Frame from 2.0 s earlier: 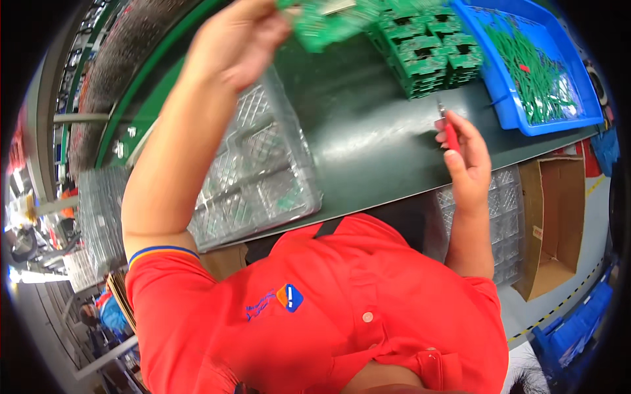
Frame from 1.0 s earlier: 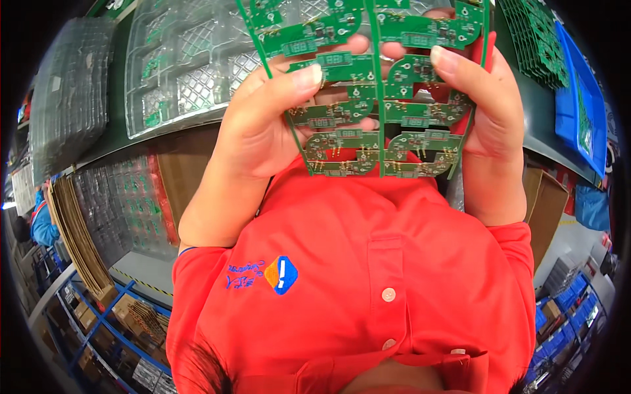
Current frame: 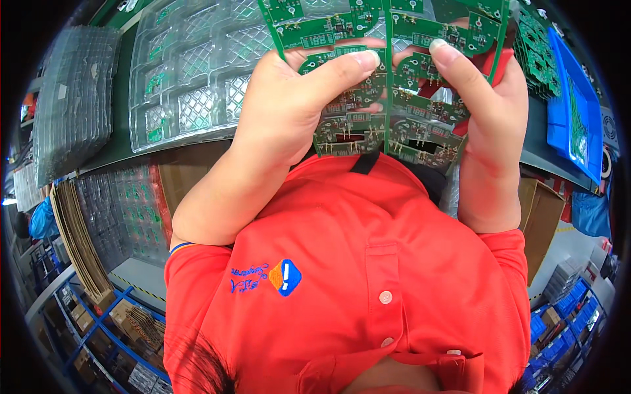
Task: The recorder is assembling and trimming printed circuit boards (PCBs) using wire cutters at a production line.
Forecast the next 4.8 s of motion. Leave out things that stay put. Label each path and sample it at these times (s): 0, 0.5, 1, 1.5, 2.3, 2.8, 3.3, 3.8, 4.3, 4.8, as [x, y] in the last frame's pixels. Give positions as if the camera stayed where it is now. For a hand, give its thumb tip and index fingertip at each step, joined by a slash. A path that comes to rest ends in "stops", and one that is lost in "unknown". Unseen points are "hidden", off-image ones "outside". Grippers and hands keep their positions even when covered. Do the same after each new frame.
red-handled wire cutters: [500, 61] [479, 61] [471, 59] [507, 31] [401, 77] [416, 77] [411, 80] [408, 82] [407, 80] [411, 75]
green circuit board panel: [380, 74] [374, 61] [311, 75] [291, 77] [306, 78] [311, 73] [319, 73] [314, 70] [312, 68] [301, 65]
green circuit board half panel: hidden hidden [457, 69] [416, 26] stops
left hand: [366, 57]/[374, 42] [376, 62]/[377, 37] [303, 48]/[340, 33] [266, 58]/[306, 35] [305, 80]/[334, 62] [314, 77]/[339, 59] [323, 76]/[346, 55] [317, 71]/[342, 52] [312, 69]/[334, 49] [302, 67]/[325, 50]
right hand: [440, 50]/[437, 32] [414, 45]/[423, 28] [467, 20]/[440, 12] [504, 6]/outside [413, 141]/[385, 35] [424, 139]/[397, 37] [423, 139]/[399, 43] [419, 138]/[398, 40] [414, 133]/[395, 37] [414, 121]/[400, 28]

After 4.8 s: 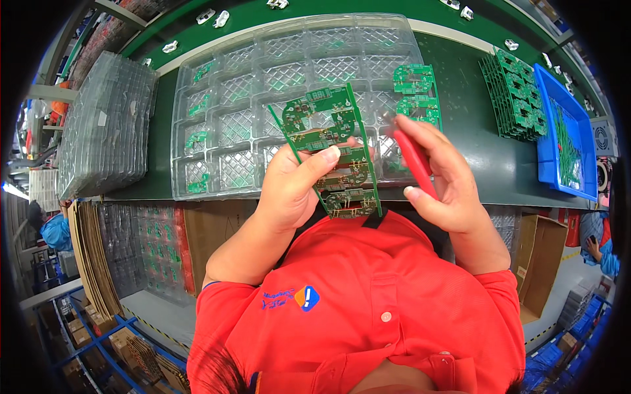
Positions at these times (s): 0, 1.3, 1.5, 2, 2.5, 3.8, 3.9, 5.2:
red-handled wire cutters: [410, 156] [397, 157] [397, 164] [396, 168] [377, 158] [403, 148] [400, 151] [408, 167]
green circuit board panel: [331, 149] [320, 141] [318, 142] [315, 143] [310, 133] [333, 117] [328, 116] [313, 114]
left hand: [333, 152]/[348, 136] [311, 133]/[328, 113] [306, 126]/[323, 106] [300, 121]/[316, 103] [303, 116]/[320, 98] [346, 133]/[363, 116] [340, 129]/[359, 113] [319, 121]/[341, 102]
right hand: [413, 190]/[403, 118] [416, 203]/[386, 128] [408, 205]/[387, 137] [409, 206]/[385, 147] [394, 177]/[376, 131] [411, 181]/[398, 116] [409, 182]/[396, 118] [423, 205]/[396, 140]

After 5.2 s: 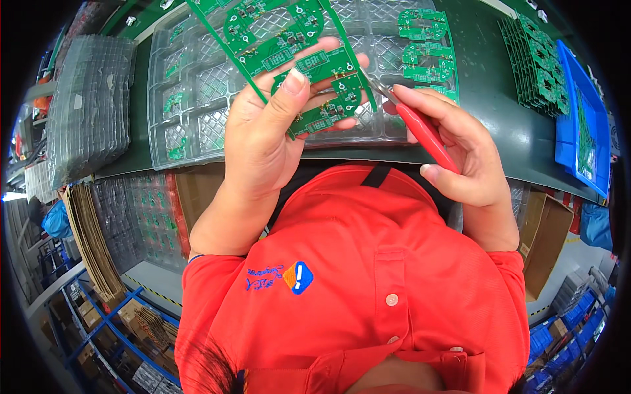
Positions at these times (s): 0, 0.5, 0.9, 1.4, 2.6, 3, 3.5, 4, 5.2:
red-handled wire cutters: [417, 126] [403, 119] [565, 121] [591, 169] [532, 76] [361, 165] [309, 129] [267, 32] outside
green circuit board panel: [291, 57] [272, 27] [299, 20] [385, 46] [318, 178] [291, 190] [248, 154] [235, 103] [284, 68]
small green circuit board: hidden hidden hidden hidden hidden hidden hidden [154, 24] [213, 11]
left hand: [297, 65]/[331, 43] [305, 58]/[326, 38] [349, 70]/[348, 33] [346, 122]/[346, 80] [263, 178]/[256, 140] [290, 173]/[273, 105] [247, 139]/[226, 77] [147, 27]/[155, 18] [216, 27]/[216, 24]
right hand: [434, 174]/[403, 92] [419, 149]/[402, 84] [557, 142]/[578, 110] [582, 180]/[599, 162] [555, 144]/[523, 51] [378, 201]/[345, 131] [321, 157]/[298, 102] [286, 44]/[265, 24] [354, 15]/outside

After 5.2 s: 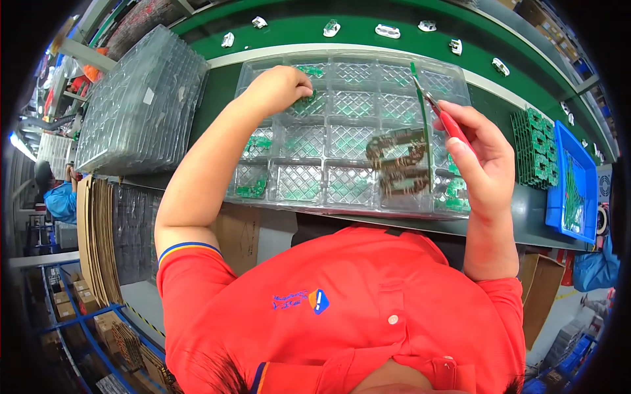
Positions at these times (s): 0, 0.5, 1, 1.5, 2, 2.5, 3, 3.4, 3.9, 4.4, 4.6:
red-handled wire cutters: [450, 123] [448, 161] [446, 184] [431, 188] [419, 193] [444, 171] [456, 171] [480, 158] [479, 151] [507, 152] [554, 190]
green circuit board panel: [402, 161] [403, 160] [411, 199] [393, 201] [383, 184] [397, 189] [409, 153] [445, 159] [437, 138] hidden hidden
thin green board edge strip: hidden hidden hidden hidden hidden hidden hidden hidden hidden [495, 105] [559, 154]
left hand: [308, 90]/[305, 86] [395, 122]/[398, 119] [301, 128]/[306, 122] [354, 149]/[354, 147] [381, 172]/[366, 179] [298, 173]/[291, 171] [407, 150]/[399, 151] [362, 54]/[364, 50] [429, 100]/[425, 103] [367, 73]/[363, 68] [348, 71]/[345, 67]
right hand: [451, 142]/[445, 103] [443, 171]/[437, 140] [457, 189]/[438, 169] [434, 200]/[423, 170] [418, 196]/[421, 168] [438, 183]/[436, 150] [451, 182]/[447, 149] [490, 168]/[472, 151] [471, 160]/[470, 133] [501, 160]/[512, 140] [552, 192]/[562, 185]

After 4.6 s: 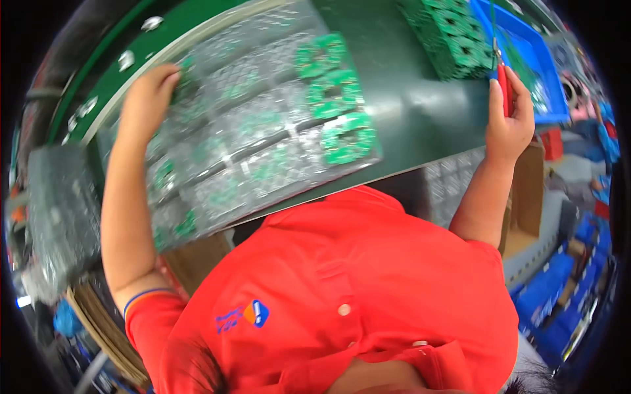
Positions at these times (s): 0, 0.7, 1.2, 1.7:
red-handled wire cutters: [503, 84] [543, 113] [414, 99] [438, 101]
small green circuit board: [183, 84] [203, 94] stops
left hand: [178, 73]/[178, 67] [141, 94]/[143, 91] unknown
right hand: [501, 86]/[513, 73] [536, 112]/[547, 105] [403, 120]/[408, 92] [449, 108]/[454, 83]

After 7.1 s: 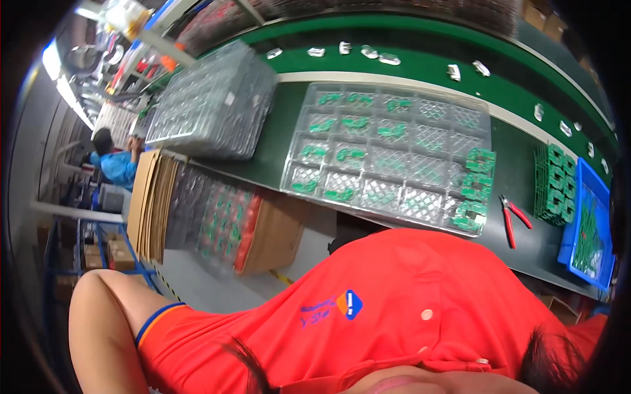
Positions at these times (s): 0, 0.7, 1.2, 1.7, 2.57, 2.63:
green circuit board half panel: [475, 189] [475, 189] [475, 189] [475, 189] [438, 206] [437, 202]

